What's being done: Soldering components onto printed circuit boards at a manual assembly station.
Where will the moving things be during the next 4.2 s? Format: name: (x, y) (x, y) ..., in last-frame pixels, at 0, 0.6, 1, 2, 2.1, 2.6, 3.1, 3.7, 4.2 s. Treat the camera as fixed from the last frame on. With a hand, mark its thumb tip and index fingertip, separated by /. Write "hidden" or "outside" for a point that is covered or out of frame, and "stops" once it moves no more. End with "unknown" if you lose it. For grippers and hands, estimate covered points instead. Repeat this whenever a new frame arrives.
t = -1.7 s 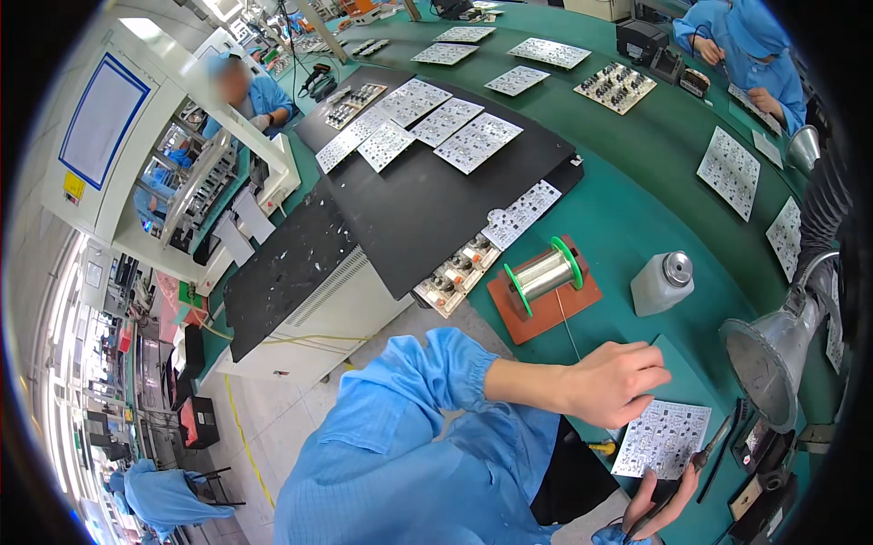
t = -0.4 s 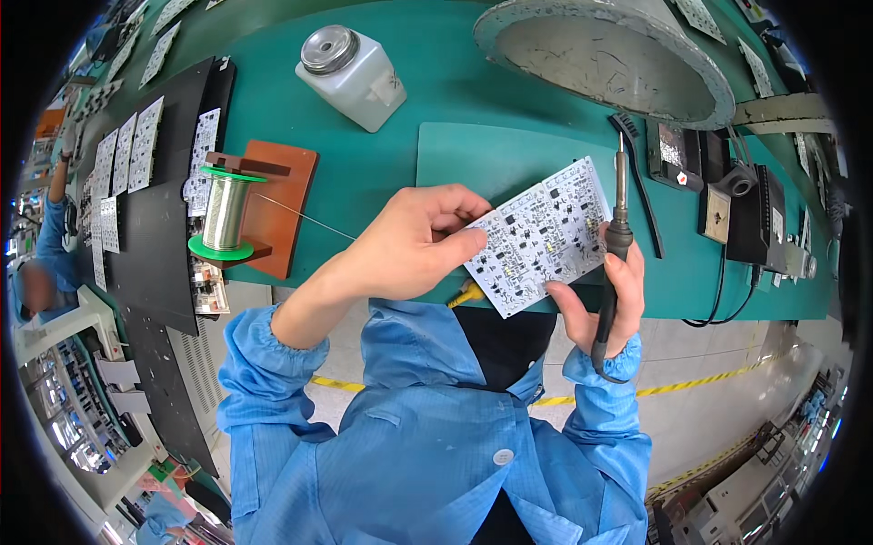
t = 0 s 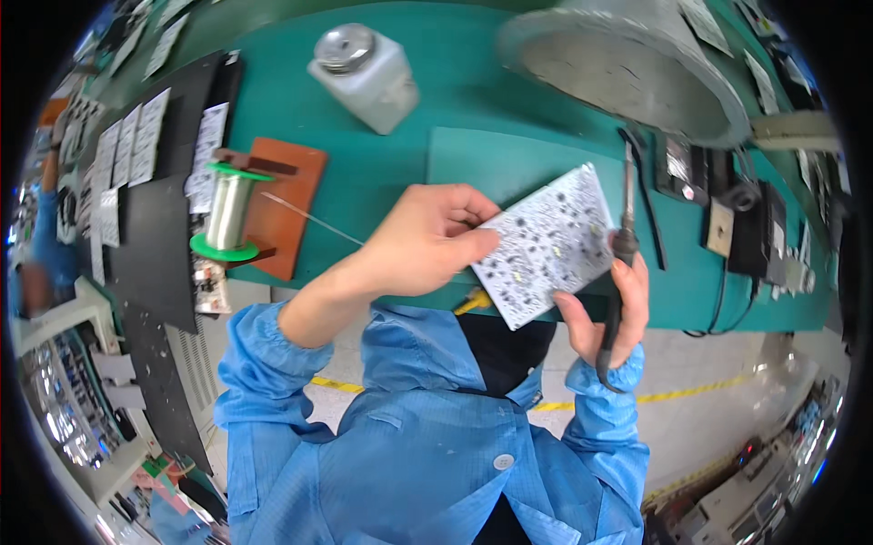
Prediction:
white printed circuit board: (540, 245) (554, 247) (551, 237) (554, 236) (556, 236) (558, 235) (557, 241) (554, 227) (561, 221)
soldering iron: (623, 249) (610, 272) (597, 259) (611, 259) (612, 259) (616, 256) (616, 254) (609, 245) (615, 249)
left hand: (495, 239)/(500, 226) (517, 240)/(523, 224) (514, 231)/(515, 216) (517, 223)/(514, 208) (518, 221)/(516, 208) (520, 224)/(516, 211) (518, 229)/(513, 215) (516, 213)/(513, 199) (524, 197)/(521, 184)
right hand: (563, 292)/(618, 254) (569, 312)/(606, 279) (568, 300)/(597, 262) (593, 303)/(616, 263) (595, 304)/(616, 260) (600, 296)/(621, 255) (608, 297)/(627, 253) (599, 292)/(618, 247) (603, 287)/(626, 252)

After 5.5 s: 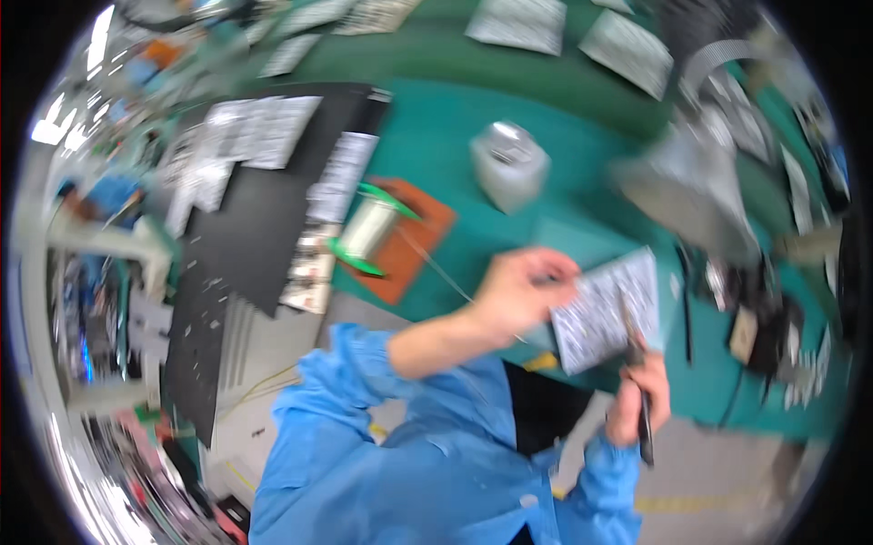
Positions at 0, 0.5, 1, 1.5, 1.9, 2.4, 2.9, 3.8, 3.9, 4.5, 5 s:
white printed circuit board: (606, 309) (611, 311) (611, 309) (609, 309) (609, 310) (609, 310) (609, 310) (611, 312) (614, 313) (641, 350) (638, 401)
soldering iron: (636, 361) (616, 369) (611, 365) (608, 367) (608, 366) (606, 367) (604, 366) (608, 371) (616, 374) (709, 342) (722, 417)
left hand: (573, 292)/(575, 272) (567, 297)/(568, 273) (567, 294)/(569, 271) (566, 294)/(566, 271) (566, 295)/(566, 273) (564, 296)/(565, 273) (565, 295)/(566, 274) (565, 295)/(568, 274) (569, 297)/(571, 273) (585, 335)/(596, 294) (575, 364)/(605, 358)
right hand: (623, 384)/(628, 375) (601, 398)/(610, 384) (593, 393)/(605, 378) (590, 394)/(600, 381) (591, 394)/(600, 382) (594, 398)/(607, 379) (592, 398)/(606, 379) (593, 400)/(604, 383) (602, 403)/(613, 388) (663, 373)/(705, 346) (701, 431)/(703, 409)

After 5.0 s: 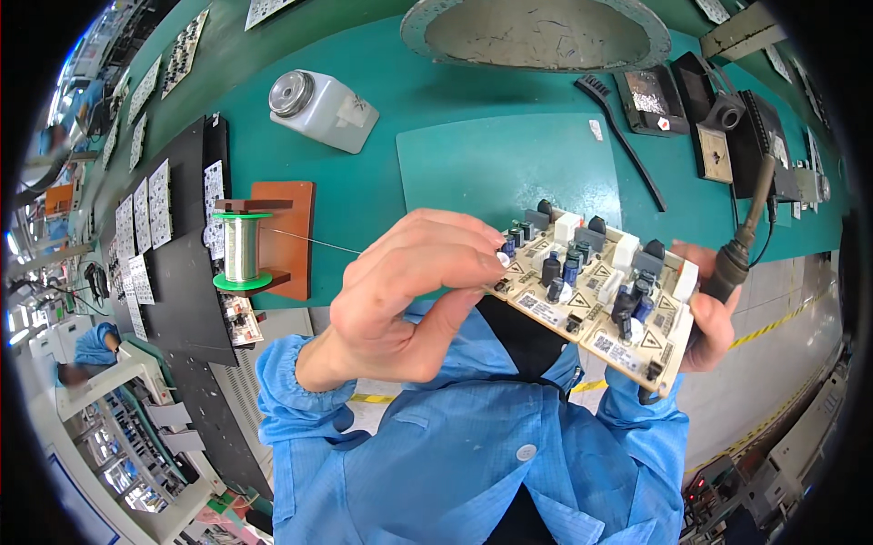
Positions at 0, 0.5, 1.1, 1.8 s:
white printed circuit board: (593, 293) (575, 281) (542, 224) (542, 224)
soldering iron: (730, 266) (724, 266) (697, 186) (597, 225)
solder wire strand: (330, 244) (330, 244) (330, 244) (343, 221)
left hand: (479, 285)/(490, 268) (468, 275)/(479, 244) (442, 268)/(449, 252) (476, 236)/(477, 226)
right hand: (708, 294)/(701, 261) (661, 299)/(695, 254) (666, 209)/(688, 181) (619, 251)/(622, 214)

